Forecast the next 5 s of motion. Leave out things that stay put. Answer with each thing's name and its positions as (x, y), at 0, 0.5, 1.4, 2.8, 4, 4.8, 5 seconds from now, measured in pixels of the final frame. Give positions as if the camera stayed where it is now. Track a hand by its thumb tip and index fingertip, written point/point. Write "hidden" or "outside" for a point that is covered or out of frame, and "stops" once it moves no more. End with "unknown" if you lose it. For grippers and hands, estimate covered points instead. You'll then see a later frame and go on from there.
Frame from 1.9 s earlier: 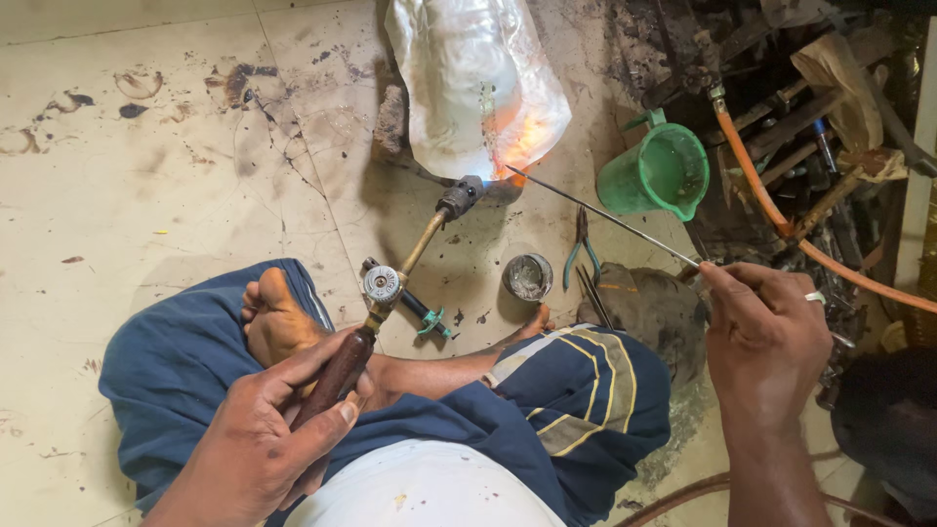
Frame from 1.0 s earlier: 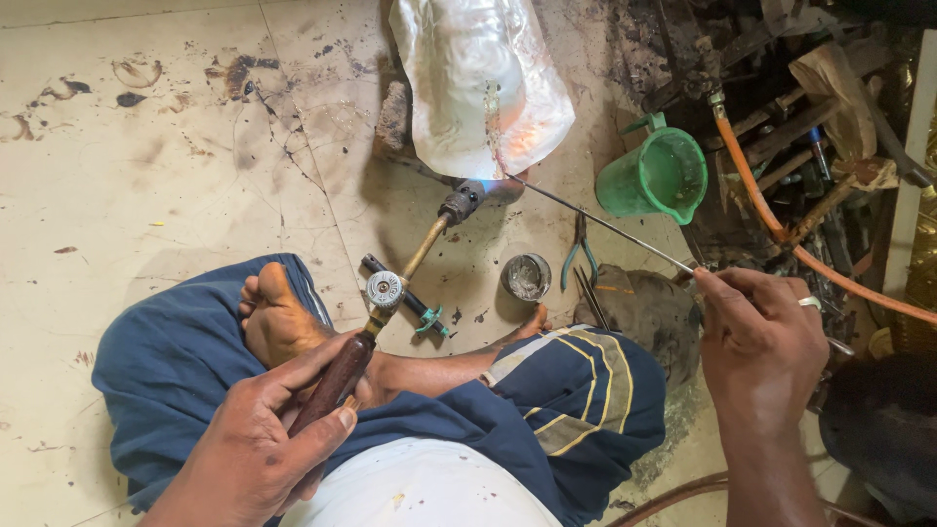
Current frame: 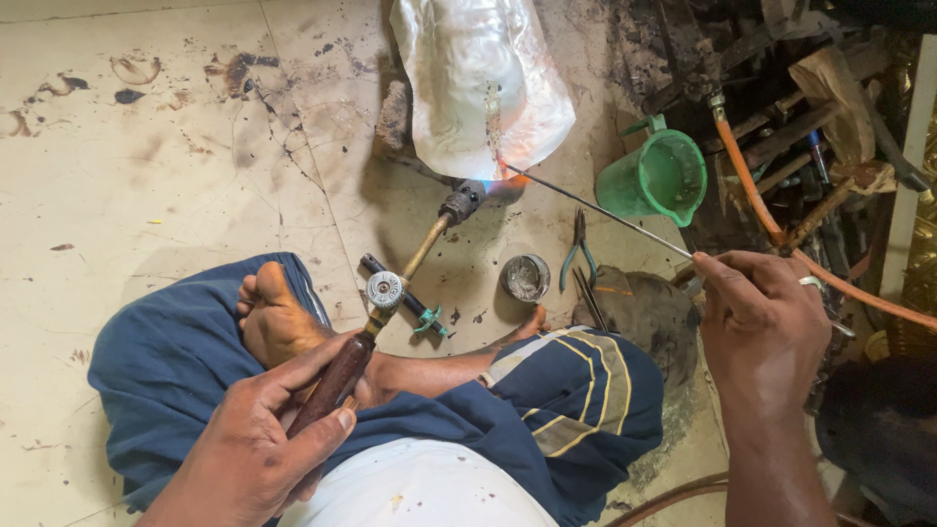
left hand: (346, 419)/(354, 345) (348, 429)/(351, 358) (346, 430)/(347, 360) (341, 424)/(342, 358) (333, 431)/(340, 354) (328, 433)/(330, 363) (327, 433)/(329, 363)
right hand: (708, 279)/(702, 262) (714, 275)/(707, 264) (709, 274)/(705, 260) (710, 281)/(707, 272) (724, 288)/(725, 273) (694, 270)/(693, 260) (693, 269)/(694, 261)

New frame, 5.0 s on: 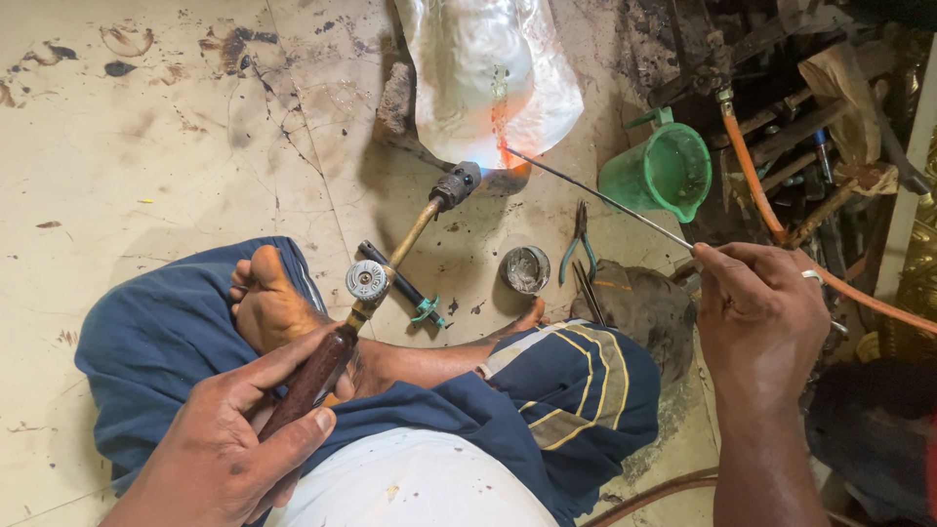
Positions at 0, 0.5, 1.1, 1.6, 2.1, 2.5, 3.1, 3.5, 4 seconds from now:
right hand: (701, 262)/(703, 253) (711, 265)/(713, 256) (711, 267)/(711, 258) (722, 271)/(720, 261) (718, 276)/(714, 266) stops

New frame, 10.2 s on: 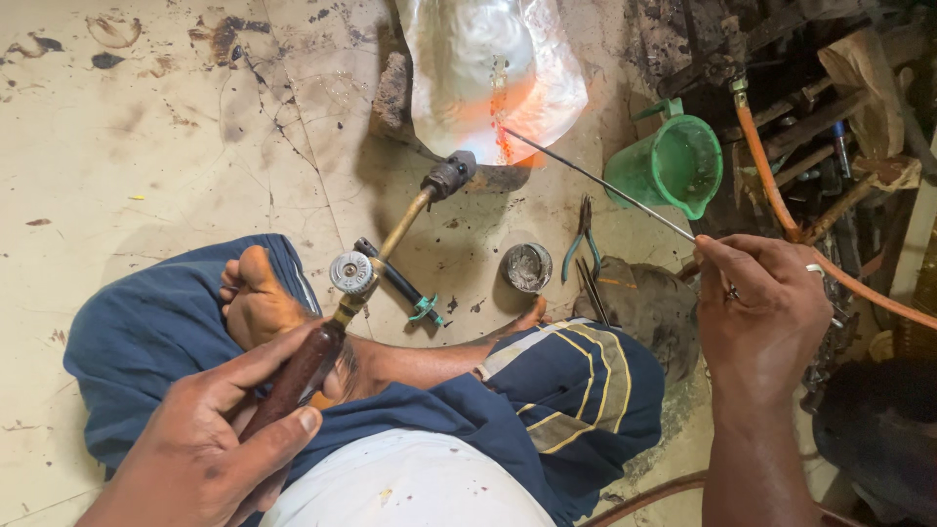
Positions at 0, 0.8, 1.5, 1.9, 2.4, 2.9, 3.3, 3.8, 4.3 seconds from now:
gas torch with brown handle: (350, 303) (352, 297) (355, 294) (353, 292) (355, 290) (356, 290) (344, 292) (326, 307) (357, 304)
long thin metal rod: (671, 224) (671, 219) (675, 220) (671, 215) (675, 216) (675, 218) (679, 218) (680, 240) (680, 238)
left hand: (312, 423)/(312, 349) (312, 419)/(315, 346) (319, 410)/(326, 336) (314, 413)/(318, 339) (317, 414)/(323, 337) (317, 406)/(329, 330) (305, 422)/(305, 345) (280, 433)/(282, 343) (318, 421)/(324, 346)
right hand: (706, 251)/(705, 246) (709, 255)/(709, 246) (712, 247)/(711, 238) (711, 248)/(707, 238) (714, 248)/(715, 237) (714, 252)/(711, 240) (717, 249)/(720, 234) (714, 275)/(715, 260) (718, 269)/(717, 258)

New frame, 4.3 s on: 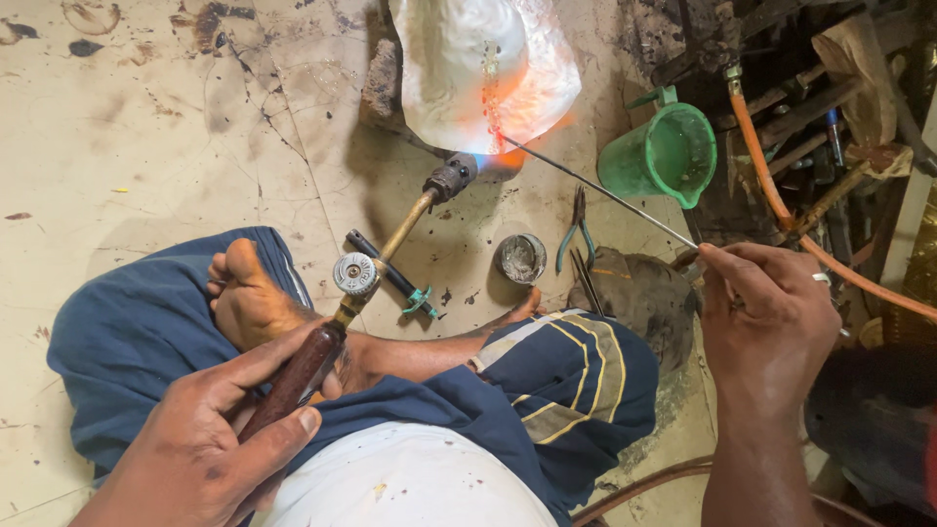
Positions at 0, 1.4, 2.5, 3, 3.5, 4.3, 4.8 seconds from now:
gas torch with brown handle: (351, 303) (359, 308) (300, 301) (383, 321) (326, 278) (351, 307) (358, 304)
long thin metal rod: (675, 236) (683, 252) (541, 292) (486, 316) (515, 298) (570, 266) (567, 262)
left hand: (312, 421)/(319, 345) (312, 430)/(319, 347) (250, 433)/(245, 347) (336, 431)/(355, 350) (290, 404)/(294, 332) (310, 422)/(317, 345) (318, 414)/(320, 342)
right hand: (712, 266)/(711, 255) (717, 283)/(721, 271) (601, 356)/(597, 341) (510, 366)/(502, 345) (597, 409)/(601, 370) (601, 357)/(605, 320) (600, 354)/(603, 318)

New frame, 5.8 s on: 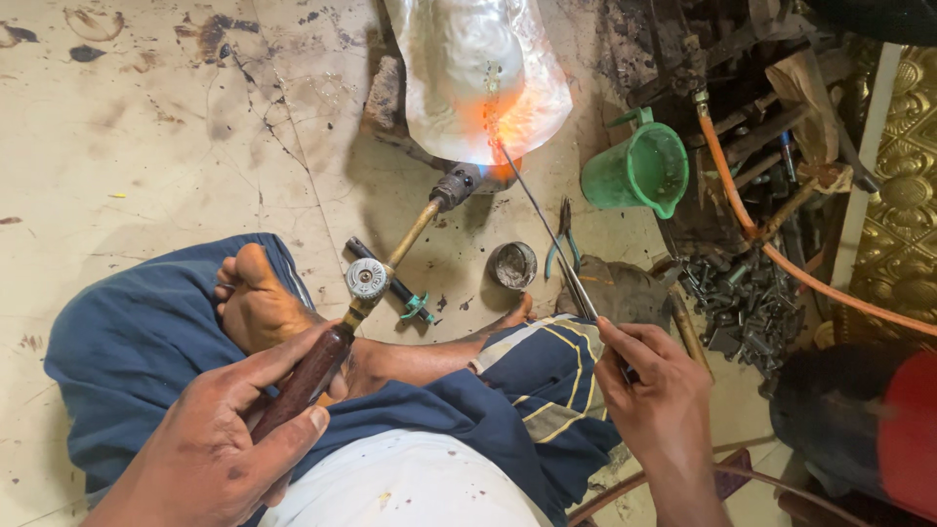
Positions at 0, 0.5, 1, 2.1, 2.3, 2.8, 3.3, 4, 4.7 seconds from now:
gas torch with brown handle: (362, 305) (361, 308) (353, 304) (352, 306) (351, 306) (348, 306) (256, 293) (363, 343) (383, 336)
long thin metal rod: (567, 263) (570, 262) (571, 259) (572, 277) (570, 278) (573, 272) (522, 321) (534, 327) (534, 327)
left hand: (325, 414)/(328, 341) (322, 422)/(332, 343) (313, 421)/(311, 346) (309, 429)/(314, 348) (313, 423)/(317, 340) (311, 425)/(313, 345) (228, 440)/(225, 339) (325, 445)/(334, 364) (311, 391)/(310, 324)
right hand: (605, 357)/(604, 320) (604, 351)/(605, 316) (606, 351)/(608, 314) (612, 379)/(613, 339) (613, 378)/(611, 339) (612, 368)/(612, 331) (569, 418)/(564, 382) (475, 409)/(504, 349) (419, 372)/(381, 325)

